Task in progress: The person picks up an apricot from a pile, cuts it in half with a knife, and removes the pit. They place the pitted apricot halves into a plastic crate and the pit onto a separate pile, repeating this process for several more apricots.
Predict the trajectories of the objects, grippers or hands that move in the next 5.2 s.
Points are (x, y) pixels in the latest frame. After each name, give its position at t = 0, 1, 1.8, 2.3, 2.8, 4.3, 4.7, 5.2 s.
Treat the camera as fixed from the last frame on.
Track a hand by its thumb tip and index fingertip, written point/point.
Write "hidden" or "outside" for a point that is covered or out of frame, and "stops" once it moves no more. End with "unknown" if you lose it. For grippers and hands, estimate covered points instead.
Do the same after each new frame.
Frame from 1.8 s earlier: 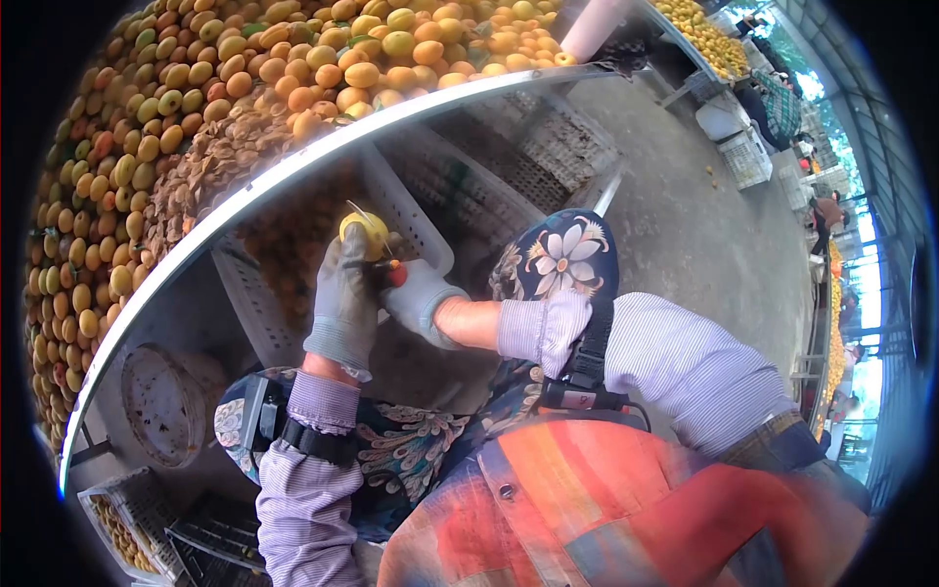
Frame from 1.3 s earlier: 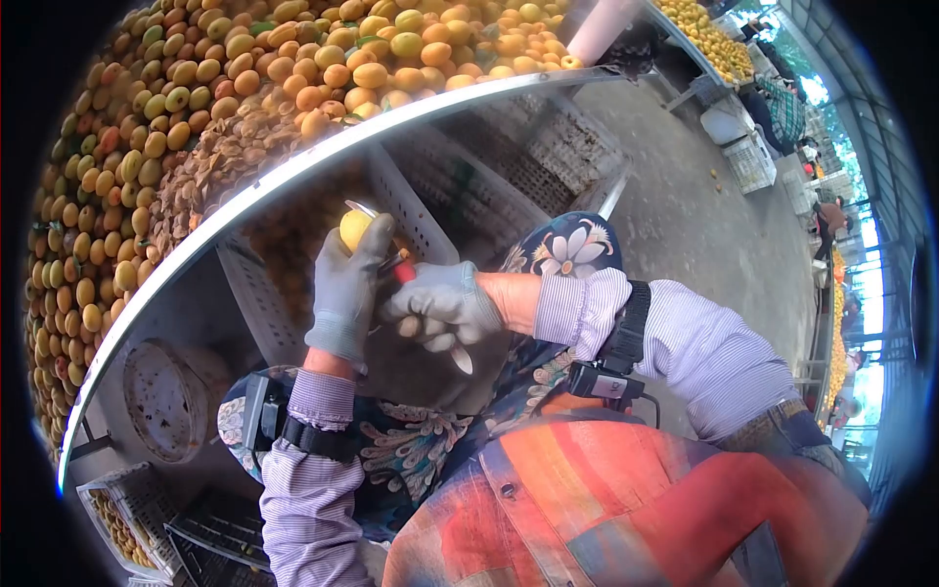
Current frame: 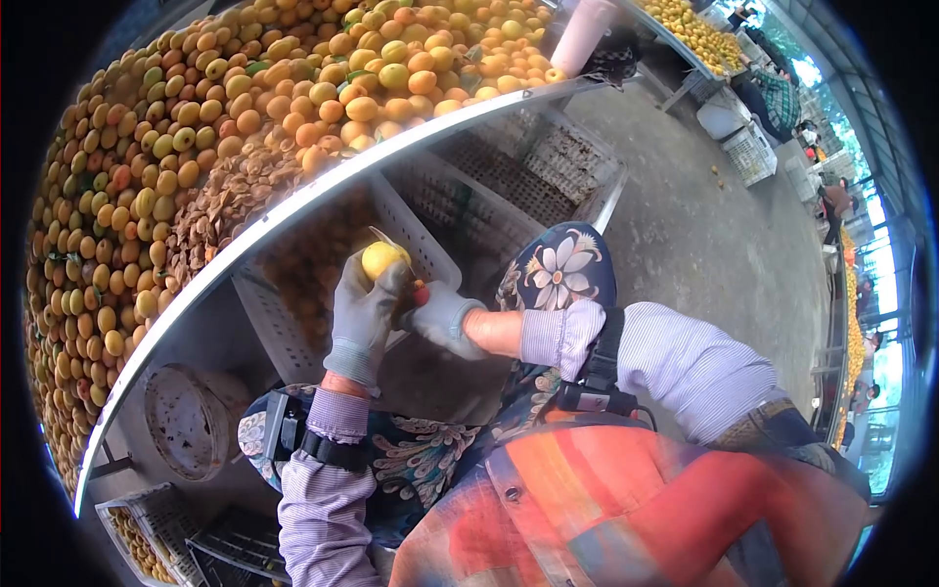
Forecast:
red-handled pitting knife: (418, 292) (422, 301) (446, 217) (411, 219) (382, 238) (414, 210) (477, 156) (456, 167)
yellow-green apricot: (384, 263) (387, 263) (408, 257) (378, 251) hidden (378, 248) (382, 259) (410, 274)
left hand: (395, 258)/(394, 255) (401, 261)/(406, 255) (438, 277)/(391, 217) (399, 253)/(370, 223) (364, 250)/(352, 250) (403, 266)/(362, 224) (405, 273)/(371, 228) (435, 285)/(409, 246)
right hand: (399, 315)/(399, 314) (399, 348)/(391, 362) (415, 210)/(399, 228) (381, 219)/(381, 234) (349, 235)/(367, 252) (386, 210)/(371, 224) (439, 146)/(421, 158) (403, 166)/(383, 189)

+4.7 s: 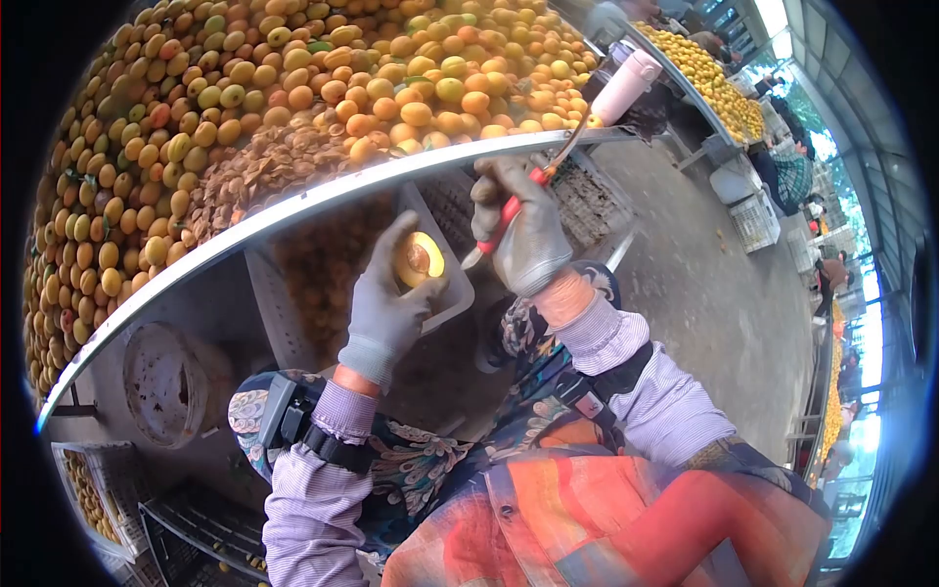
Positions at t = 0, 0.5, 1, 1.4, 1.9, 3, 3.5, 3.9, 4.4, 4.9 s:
red-handled pitting knife: (534, 182) (526, 188) (518, 194) (499, 193) (502, 229) (493, 188) (480, 200) (460, 213) (476, 200) (452, 236)
yellow-green apricot: (420, 260) (445, 280) (438, 282) (442, 283) (444, 283) (416, 253) (429, 259) (418, 253) (409, 239) (409, 249)
left hand: (440, 278)/(414, 228) (468, 294)/(448, 254) (457, 297)/(441, 257) (464, 298)/(450, 256) (462, 297)/(449, 259) (429, 262)/(417, 236) (436, 262)/(433, 240) (420, 251)/(422, 235) (415, 251)/(400, 208) (424, 259)/(403, 216)
right hand: (502, 165)/(482, 173) (478, 174)/(453, 192) (494, 171)/(475, 181) (474, 171)/(455, 188) (487, 203)/(478, 212) (481, 164)/(468, 172) (465, 174)/(454, 183) (457, 183)/(447, 187) (446, 194)/(438, 205) (420, 236)/(414, 234)

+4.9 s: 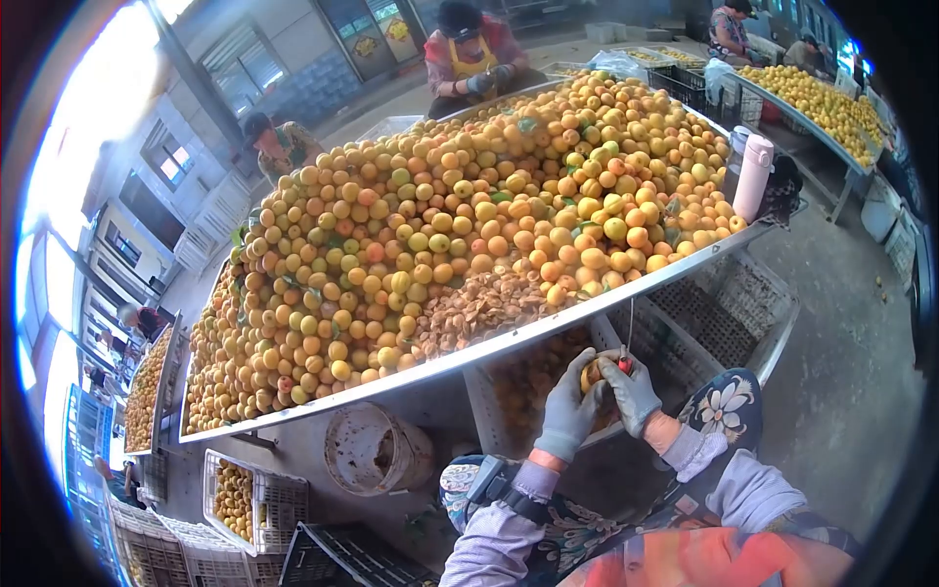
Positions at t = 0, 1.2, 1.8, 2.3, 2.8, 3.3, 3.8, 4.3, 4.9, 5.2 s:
red-handled pitting knife: (625, 362) (608, 371) (630, 360) (631, 350) (631, 329) (621, 350) (613, 373) stops
left hand: (603, 382)/(588, 350) (565, 376)/(575, 368) (576, 372)/(590, 365) (557, 367)/(560, 359) (515, 336)/(512, 326) (482, 297)/(472, 275) (393, 303)/(378, 292) (386, 265)/(369, 243) (384, 255)/(368, 243) (391, 255)/(371, 249)
right hand: (601, 363)/(597, 362) (583, 374)/(583, 377) (609, 362)/(606, 362) (610, 347)/(609, 348) (611, 336)/(612, 338) (613, 365)/(619, 364) (610, 384)/(620, 382) (597, 384)/(609, 385) stops

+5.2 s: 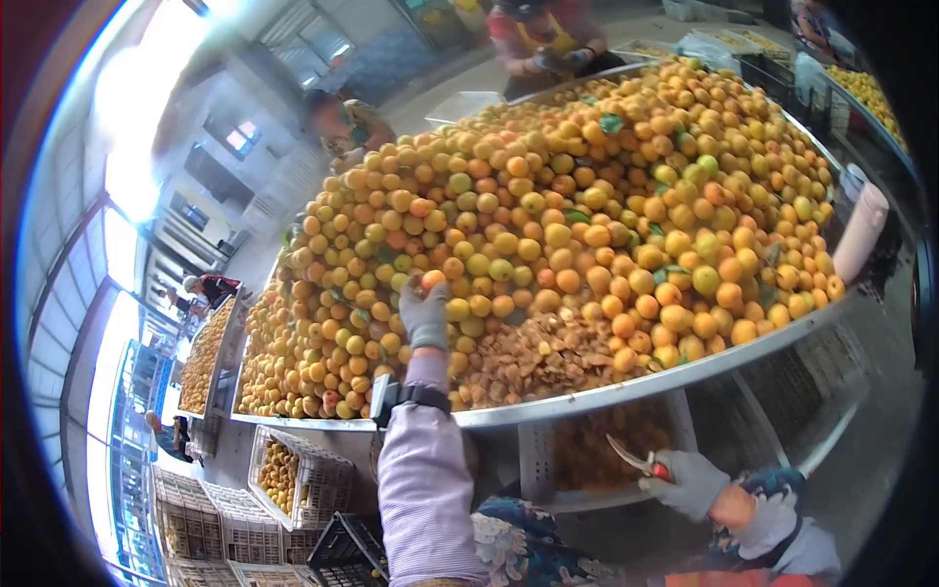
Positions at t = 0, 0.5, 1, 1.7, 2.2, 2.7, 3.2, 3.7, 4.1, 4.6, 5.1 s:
red-handled pitting knife: (656, 470) (668, 451) (652, 461) (654, 472) (652, 465) (647, 463) (645, 461) (649, 489) (684, 441) (669, 436) (656, 442)
orange-red apricot: (433, 282) (595, 419) (618, 441) (633, 457) (633, 450) (628, 444) (632, 444) (635, 442) (630, 440) (647, 462) (621, 459)
left hand: (443, 284)/(421, 273) (588, 433)/(593, 396) (611, 448)/(621, 420) (621, 466)/(636, 431) (630, 463)/(635, 424) (630, 449)/(633, 419) (619, 438)/(636, 421) (618, 442)/(634, 428) (630, 444)/(626, 415) (647, 467)/(630, 426) (605, 441)/(611, 429)
right hand: (642, 483)/(657, 481) (656, 462)/(649, 469) (638, 473)/(649, 480) (639, 488)/(642, 488) (634, 480)/(644, 485) (630, 477)/(637, 488) (628, 470)/(634, 489) (646, 466)/(628, 509) (667, 451)/(654, 449) (648, 445)/(646, 441) (636, 454)/(634, 452)

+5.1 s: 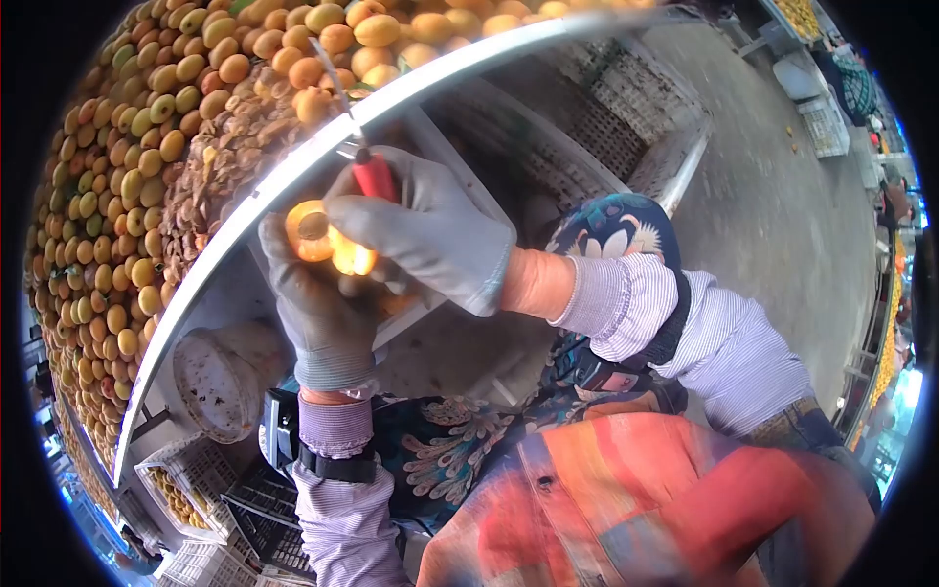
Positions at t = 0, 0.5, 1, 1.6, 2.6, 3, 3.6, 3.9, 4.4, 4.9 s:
red-handled pitting knife: (370, 173) (368, 186) (426, 106) (432, 105) (429, 97) (508, 52) (463, 70) (396, 159) (377, 212) (365, 235)
orange-red apricot: (317, 233) (288, 220) (383, 249) (403, 267) (406, 248) (230, 197) (179, 226) (314, 249) hidden hidden
left hand: (298, 222)/(320, 206) (254, 226)/(297, 194) (320, 220)/(387, 215) (351, 220)/(430, 227) (369, 218)/(432, 224) (255, 206)/(276, 172) (213, 212)/(207, 205) (260, 260)/(233, 229) (125, 308)/(102, 314) (128, 316)/(109, 325)
right hand: (333, 208)/(341, 212) (345, 225)/(347, 212) (396, 59)/(373, 113) (395, 50)/(408, 125) (398, 51)/(388, 113) outside/(457, 42) (404, 88)/(419, 123) (374, 190)/(390, 184) (358, 241)/(385, 234) (349, 265)/(376, 256)

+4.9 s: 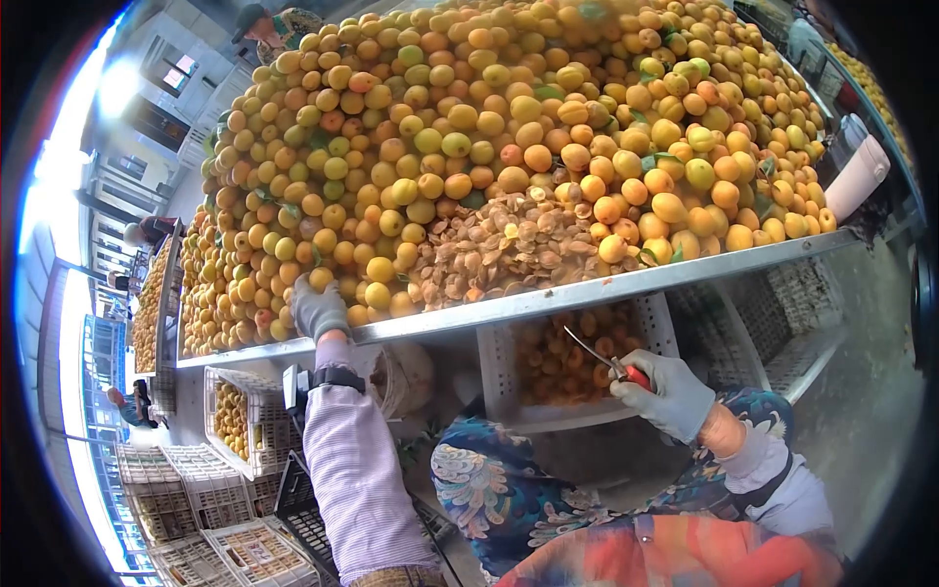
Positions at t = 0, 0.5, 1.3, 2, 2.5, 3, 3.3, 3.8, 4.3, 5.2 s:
red-handled pitting knife: (631, 373) (655, 356) (658, 353) (653, 365) (649, 360) (651, 366) (645, 362) (628, 370) (635, 373) (642, 390)
yellow apricot: (321, 279) (440, 259) (606, 318) (625, 334) (624, 330) (627, 338) (623, 340) (615, 339) (616, 342) (624, 349)
left hand: (333, 285)/(306, 277) (451, 275)/(424, 239) (595, 329)/(602, 295) (624, 348)/(625, 306) (633, 341)/(633, 318) (636, 347)/(637, 315) (627, 347)/(634, 318) (602, 334)/(630, 323) (627, 339)/(633, 333) (613, 335)/(633, 331)
right hand: (617, 389)/(627, 387) (643, 362)/(633, 370) (648, 366)/(646, 370) (639, 381)/(640, 374) (633, 369)/(621, 364) (630, 373)/(622, 376) (627, 369)/(620, 368) (619, 370)/(603, 372) (613, 378)/(608, 374) (620, 393)/(613, 400)

